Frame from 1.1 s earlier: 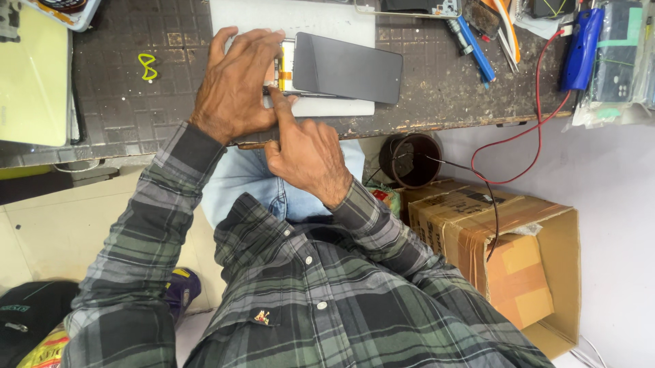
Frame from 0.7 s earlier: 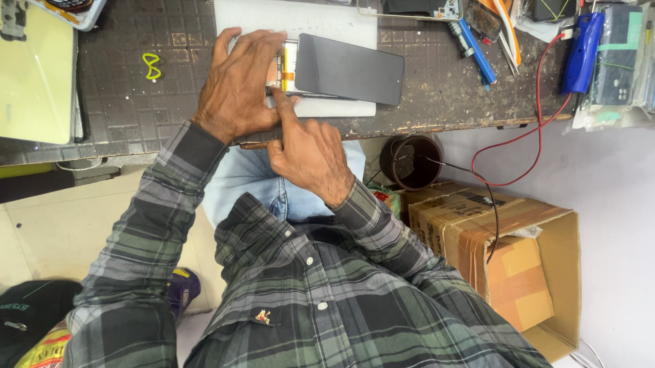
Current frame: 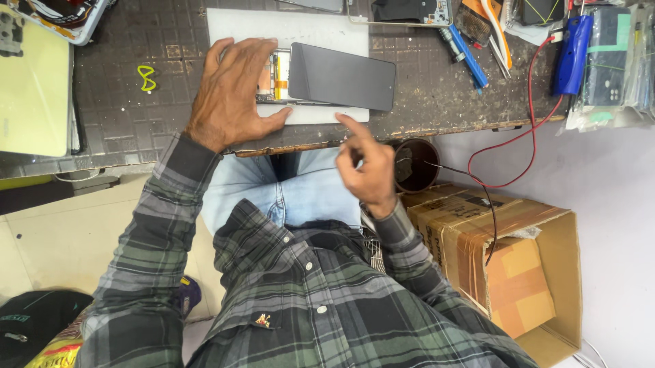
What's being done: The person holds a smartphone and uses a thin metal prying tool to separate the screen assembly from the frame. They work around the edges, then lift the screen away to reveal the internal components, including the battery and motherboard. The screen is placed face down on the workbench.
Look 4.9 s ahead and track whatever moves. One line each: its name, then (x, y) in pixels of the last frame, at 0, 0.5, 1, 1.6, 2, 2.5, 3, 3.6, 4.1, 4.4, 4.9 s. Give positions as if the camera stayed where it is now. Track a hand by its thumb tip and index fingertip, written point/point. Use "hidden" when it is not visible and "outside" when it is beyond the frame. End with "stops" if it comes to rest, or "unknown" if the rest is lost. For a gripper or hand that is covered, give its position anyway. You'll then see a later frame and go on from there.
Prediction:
left hand: (287, 113)/(272, 42) (286, 115)/(271, 43) (286, 115)/(272, 45) (286, 115)/(271, 45) (285, 115)/(271, 46) (284, 115)/(270, 44) (277, 111)/(265, 44) (225, 164)/(234, 170) (254, 128)/(258, 134) (257, 131)/(261, 136) (255, 135)/(259, 137)
right hand: (346, 146)/(342, 113) (427, 94)/(431, 65) (426, 80)/(430, 53) (381, 115)/(404, 50) (375, 119)/(406, 32) (376, 112)/(408, 32) (374, 112)/(399, 32) (374, 111)/(396, 31) (376, 101)/(396, 24) stops

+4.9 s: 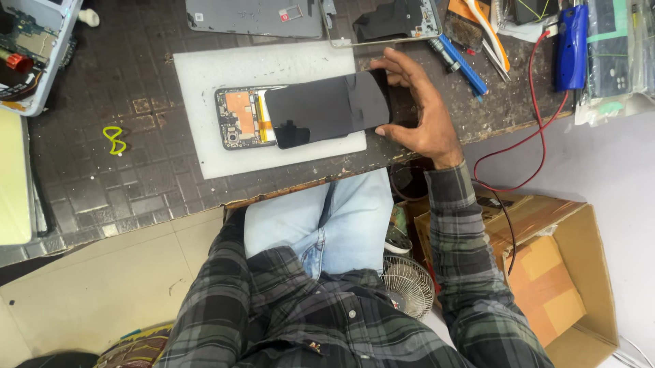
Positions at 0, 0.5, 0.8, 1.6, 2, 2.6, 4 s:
left hand: (249, 165)/(254, 167) (248, 166)/(253, 166) (248, 167)/(252, 165) (235, 196)/(239, 189) (214, 252)/(213, 241) (253, 173)/(251, 134) (245, 97)/(239, 92)
right hand: (374, 137)/(388, 53) (377, 139)/(397, 54) (378, 139)/(396, 54) (382, 139)/(392, 58) (385, 144)/(391, 67) (387, 147)/(389, 78) (390, 128)/(389, 77)

